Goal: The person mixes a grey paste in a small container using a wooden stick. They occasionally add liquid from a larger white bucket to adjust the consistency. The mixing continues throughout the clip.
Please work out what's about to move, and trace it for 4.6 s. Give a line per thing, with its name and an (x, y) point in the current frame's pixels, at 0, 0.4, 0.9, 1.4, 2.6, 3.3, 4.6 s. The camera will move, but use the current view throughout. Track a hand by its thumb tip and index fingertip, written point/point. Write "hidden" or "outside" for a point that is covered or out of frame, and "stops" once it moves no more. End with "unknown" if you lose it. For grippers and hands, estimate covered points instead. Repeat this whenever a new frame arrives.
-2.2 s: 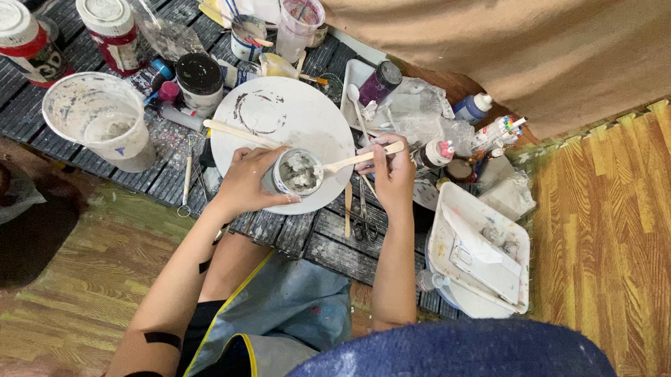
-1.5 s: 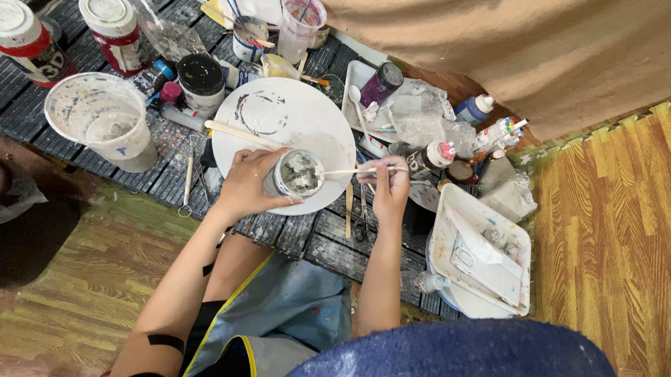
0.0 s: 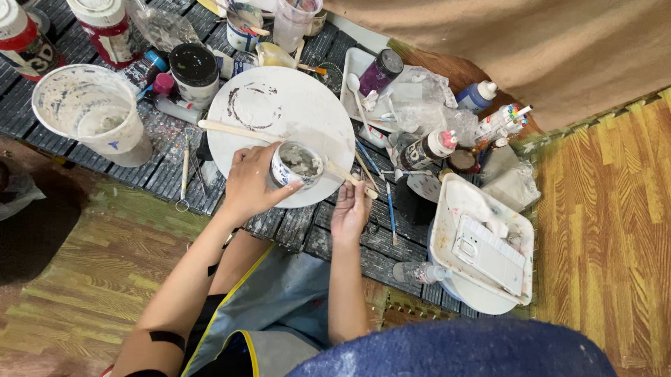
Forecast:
flat wooden modelling stick: (350, 178) (347, 185) (342, 186) (354, 188) (350, 164) (351, 167) (355, 174)
left hand: (301, 186)/(280, 140) (300, 180)/(279, 142) (297, 187)/(277, 142) (297, 189)/(277, 143) (291, 200)/(273, 141) (293, 199)/(272, 143) (295, 195)/(267, 139)
right hand: (364, 186)/(365, 182) (357, 191)/(360, 187) (352, 193)/(351, 189) (366, 193)/(370, 191) (366, 159)/(362, 156) (370, 162)/(366, 162) (369, 180)/(373, 178)

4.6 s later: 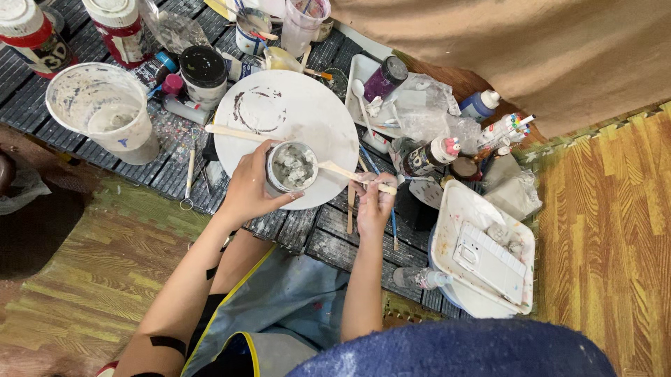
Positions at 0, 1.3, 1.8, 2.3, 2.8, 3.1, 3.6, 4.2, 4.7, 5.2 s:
flat wooden modelling stick: (358, 177) (360, 168) (347, 148) (339, 153) (310, 144) (336, 145) (325, 144) (332, 160) (327, 164) (320, 186)
left hand: (299, 195)/(273, 140) (299, 194)/(275, 143) (299, 200)/(278, 146) (298, 199)/(271, 150) (300, 198)/(261, 150) (299, 198)/(259, 146) (294, 197)/(275, 150) (277, 185)/(256, 139) (287, 190)/(258, 139) (289, 191)/(257, 139)
right hand: (372, 183)/(376, 181) (380, 171)/(377, 164) (375, 149)/(361, 147) (359, 155)/(357, 149) (325, 138)/(321, 134) (355, 138)/(354, 134) (333, 150)/(322, 140) (329, 160)/(317, 144) (323, 163)/(311, 147) (322, 189)/(309, 165)

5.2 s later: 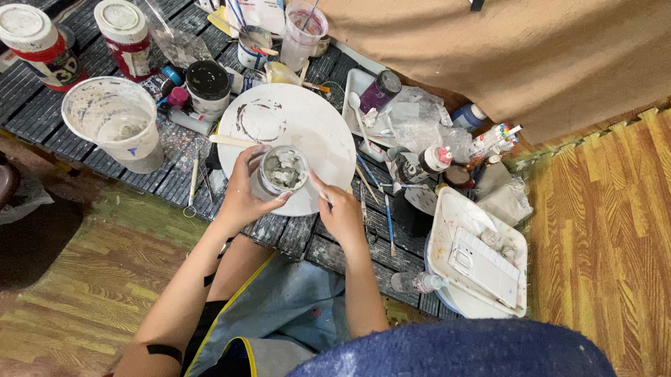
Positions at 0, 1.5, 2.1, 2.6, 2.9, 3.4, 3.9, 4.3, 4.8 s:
small container of grey paste: (283, 171) (279, 176) (282, 177) (284, 180) (284, 180) (276, 176) (274, 178) (271, 181) (279, 191)
flat wooden modelling stick: (320, 192) (310, 207) (367, 202) (345, 162) (343, 163) (344, 181) (357, 188) (359, 207) (337, 210)
left hand: (290, 196)/(260, 147) (293, 201)/(254, 145) (289, 205)/(257, 145) (294, 208)/(259, 143) (294, 207)/(260, 144) (286, 202)/(249, 141) (282, 201)/(246, 142) (268, 186)/(247, 146) (276, 191)/(261, 160)
right hand: (322, 195)/(309, 171) (308, 207)/(307, 177) (399, 187)/(372, 183) (362, 158)/(357, 160) (361, 156)/(354, 161) (354, 181)/(350, 176) (366, 176)/(353, 174) (381, 195)/(355, 193) (341, 212)/(336, 209)

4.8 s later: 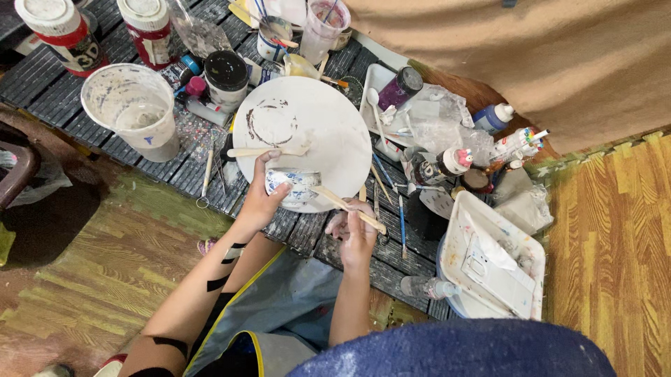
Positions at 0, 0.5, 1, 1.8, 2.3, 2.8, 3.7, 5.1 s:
small container of grey paste: (292, 185) (301, 193) (301, 191) (305, 185) (311, 186) (309, 184) (283, 172) (283, 172)
flat wooden modelling stick: (349, 208) (347, 194) (353, 216) (373, 212) (366, 215) (384, 199) (323, 219) (315, 219)
left hand: (289, 186)/(276, 153) (300, 203)/(286, 157) (303, 201)/(281, 157) (317, 210)/(277, 152) (326, 210)/(284, 158) (321, 210)/(284, 155) (320, 225)/(332, 218) (305, 232)/(311, 215)
right hand: (354, 211)/(349, 208) (347, 197)/(338, 192) (359, 219)/(352, 215) (379, 211)/(370, 209) (369, 214)/(360, 211) (390, 197)/(379, 197) (325, 234)/(325, 231) (370, 230)/(342, 204)

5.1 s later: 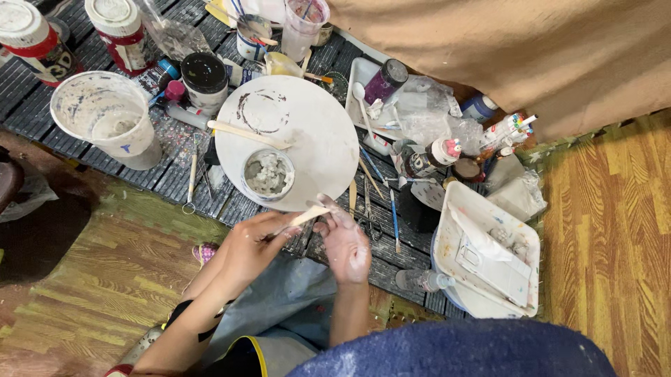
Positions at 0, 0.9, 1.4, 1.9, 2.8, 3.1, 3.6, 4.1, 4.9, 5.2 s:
small container of grey paste: (267, 175) (266, 174) (291, 187) (291, 187) (296, 188) (293, 188) (293, 188) (292, 187) (293, 187) (296, 193)
flat wooden modelling stick: (302, 219) (242, 173) (235, 190) (296, 198) (350, 190) (351, 199) (351, 192) (346, 197) (367, 185) (357, 171)
left hand: (293, 233)/(298, 216) (282, 201)/(225, 150) (274, 210)/(222, 169) (295, 225)/(290, 191) (305, 223)/(260, 165) (299, 220)/(259, 159) (295, 217)/(257, 161) (295, 217)/(258, 161) (312, 215)/(256, 158) (305, 217)/(277, 171)
right hand: (359, 227)/(329, 203) (301, 195)/(299, 167) (335, 199)/(336, 184) (291, 247)/(306, 237) (370, 206)/(368, 197) (375, 213)/(372, 207) (376, 206)/(370, 201) (368, 209)/(362, 207) (384, 193)/(378, 191) (380, 176)/(370, 173)

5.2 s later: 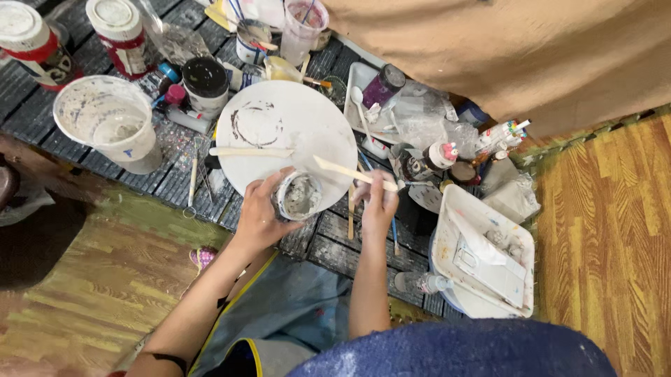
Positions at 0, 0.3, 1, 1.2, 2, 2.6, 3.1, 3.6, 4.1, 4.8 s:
small container of grey paste: (297, 196) (294, 189) (288, 177) (289, 176) (290, 177) (301, 182) (308, 188) (299, 177) (301, 178) (301, 189)
flat wooden modelling stick: (355, 174) (340, 179) (362, 183) (364, 189) (345, 202) (348, 219) (346, 222) (356, 204) (362, 205) (359, 187)
left hand: (304, 219)/(278, 174) (303, 212)/(277, 164) (294, 208)/(246, 153) (285, 205)/(241, 155) (297, 206)/(256, 154) (304, 208)/(279, 164) (303, 214)/(286, 176) (302, 208)/(273, 165) (303, 208)/(277, 167) (308, 219)/(268, 161)
right hand: (379, 178)/(369, 175) (363, 188)/(354, 186) (375, 193)/(371, 187) (381, 194)/(374, 188) (369, 207)/(357, 204) (363, 225)/(356, 222) (370, 225)/(358, 224) (376, 209)/(365, 208) (381, 210)/(371, 209) (382, 189)/(371, 188)

